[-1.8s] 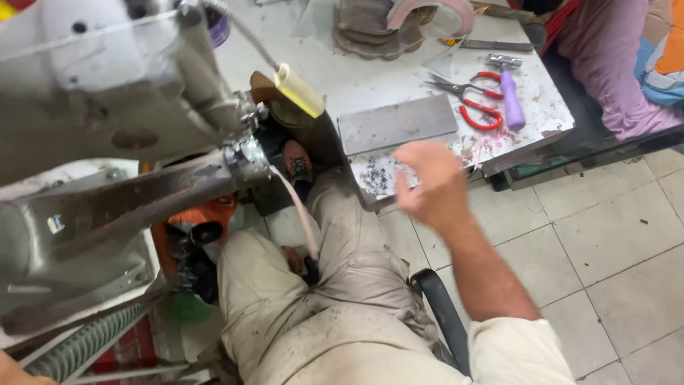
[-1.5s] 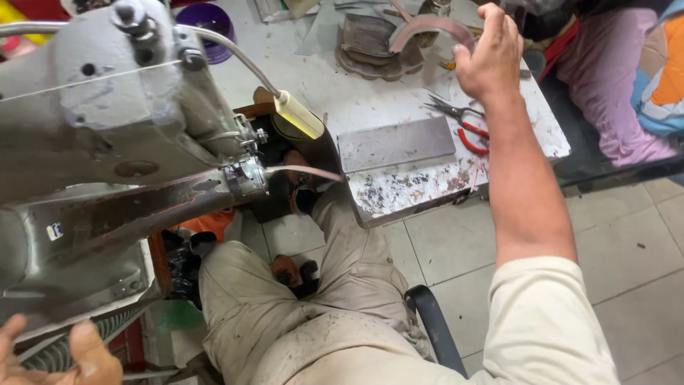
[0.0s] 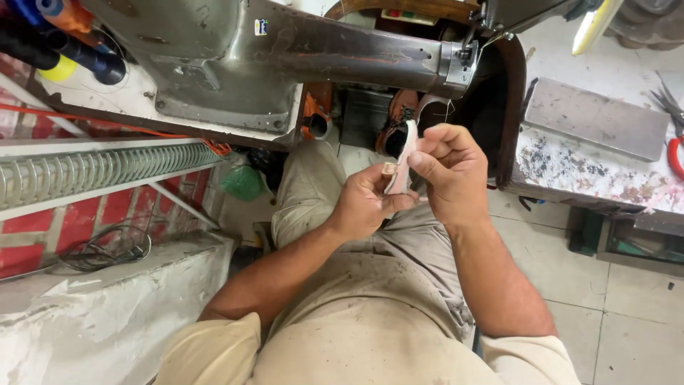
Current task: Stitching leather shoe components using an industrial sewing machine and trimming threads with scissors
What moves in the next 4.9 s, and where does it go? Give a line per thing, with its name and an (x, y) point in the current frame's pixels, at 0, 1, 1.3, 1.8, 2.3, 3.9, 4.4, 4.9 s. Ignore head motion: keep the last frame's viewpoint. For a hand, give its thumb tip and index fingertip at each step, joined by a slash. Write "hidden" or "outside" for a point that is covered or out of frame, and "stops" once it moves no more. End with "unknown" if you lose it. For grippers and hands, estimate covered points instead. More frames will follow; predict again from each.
pink leather heel piece with strap and buckle: (404, 160) (426, 126) (458, 104) (465, 100) (470, 93) (466, 81) (463, 86) (480, 91)
left hand: (420, 204)/(407, 180) (424, 104)/(434, 95) (455, 81)/(459, 70) (452, 77)/(457, 65) (460, 76)/(460, 71) unknown
right hand: (409, 157)/(428, 134) (469, 92)/(484, 68) (475, 95)/(506, 66) (435, 127)/(484, 68) (452, 109)/(475, 82) (465, 79)/(486, 69) (465, 77)/(480, 54) (493, 72)/(489, 63)

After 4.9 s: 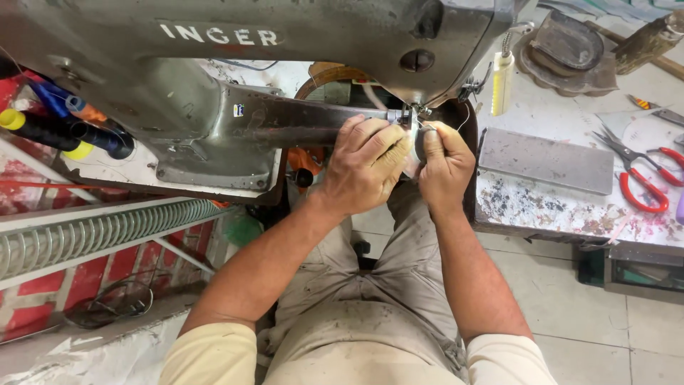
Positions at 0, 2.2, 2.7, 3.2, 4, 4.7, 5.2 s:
pink leather heel piece with strap and buckle: (413, 148) (407, 150) (406, 146) (425, 145) (419, 163) (420, 165) (423, 167)
right hand: (430, 129)/(425, 122) (418, 136)/(419, 129) (420, 158)/(423, 136) (436, 125)/(449, 124) (421, 119)/(428, 114) (421, 123)/(427, 123) (422, 122)/(426, 121)

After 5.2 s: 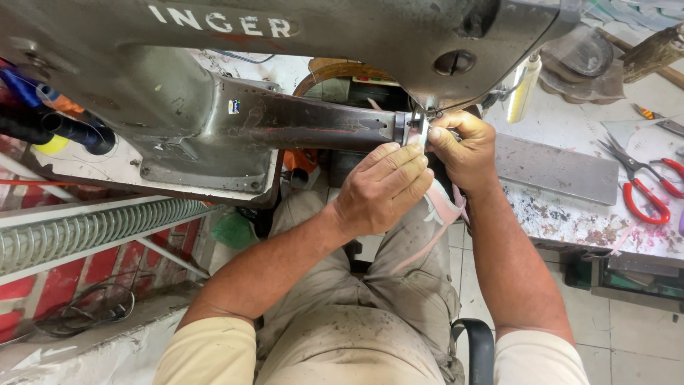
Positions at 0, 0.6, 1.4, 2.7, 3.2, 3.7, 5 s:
pink leather heel piece with strap and buckle: (432, 180) (432, 176) (428, 154) (432, 169) (426, 159) (427, 168) (428, 170)
left hand: (424, 183)/(432, 175) (429, 179)/(433, 170) (434, 187)/(436, 180) (431, 184)/(437, 175) (429, 178)/(433, 170) (427, 178)/(431, 171) (424, 169)/(429, 161)
right hand: (429, 130)/(433, 129) (428, 129)/(433, 129) (422, 121)/(419, 101) (419, 99)/(439, 69) (429, 101)/(441, 77) (435, 108)/(442, 95) (434, 100)/(441, 97)

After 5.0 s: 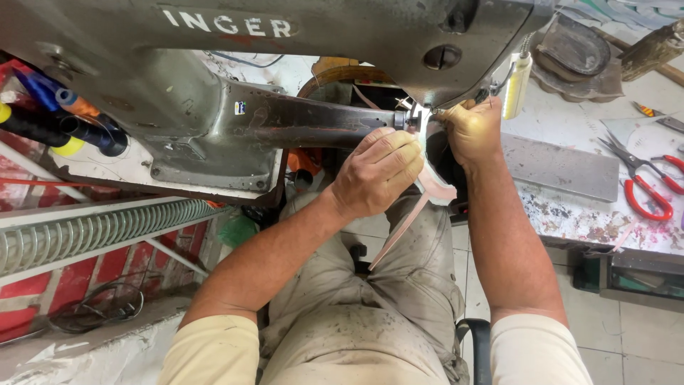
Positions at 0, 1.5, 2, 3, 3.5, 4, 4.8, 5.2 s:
pink leather heel piece with strap and buckle: (426, 166) (425, 161) (427, 161) (423, 154) (420, 150) (417, 144) (414, 133) (413, 132)
left hand: (421, 163)/(426, 156) (420, 168)/(424, 163) (419, 158)/(423, 156) (410, 159)/(418, 161) (409, 153)/(417, 154) (393, 152)/(411, 147) (421, 170)/(428, 165) (422, 175)/(424, 176)
right hand: (432, 98)/(439, 96) (429, 110)/(441, 84) (432, 111)/(440, 93) (439, 116)/(449, 105) (439, 111)/(447, 109) (436, 105)/(426, 82) (416, 108)/(419, 87) (405, 98)/(418, 78)

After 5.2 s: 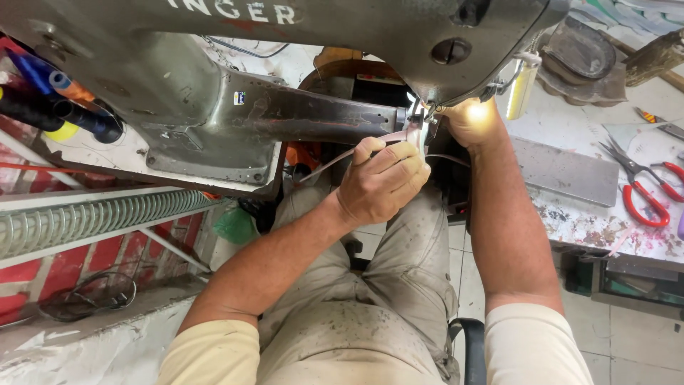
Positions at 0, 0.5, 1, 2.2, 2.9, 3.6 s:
left hand: (424, 172)/(426, 173) (425, 170)/(427, 170) (423, 162)/(425, 164) (414, 152)/(422, 156) (411, 146)/(421, 151) (414, 143)/(421, 143)
right hand: (410, 93)/(424, 74) (412, 92)/(423, 71) (414, 90)/(421, 68) (419, 88)/(432, 67) (427, 102)/(440, 66) (426, 105)/(436, 78)

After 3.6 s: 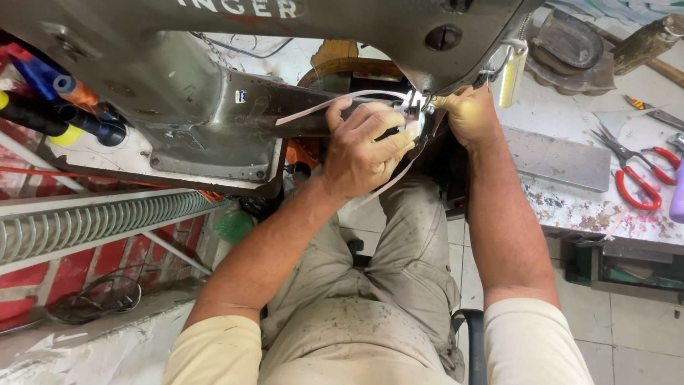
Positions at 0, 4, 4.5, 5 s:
pink leather heel piece with strap and buckle: (414, 120) (444, 124) (443, 123) (426, 107)
right hand: (421, 97)/(430, 71) (437, 119)/(440, 116) (452, 124)/(432, 120) (425, 105)/(445, 111)

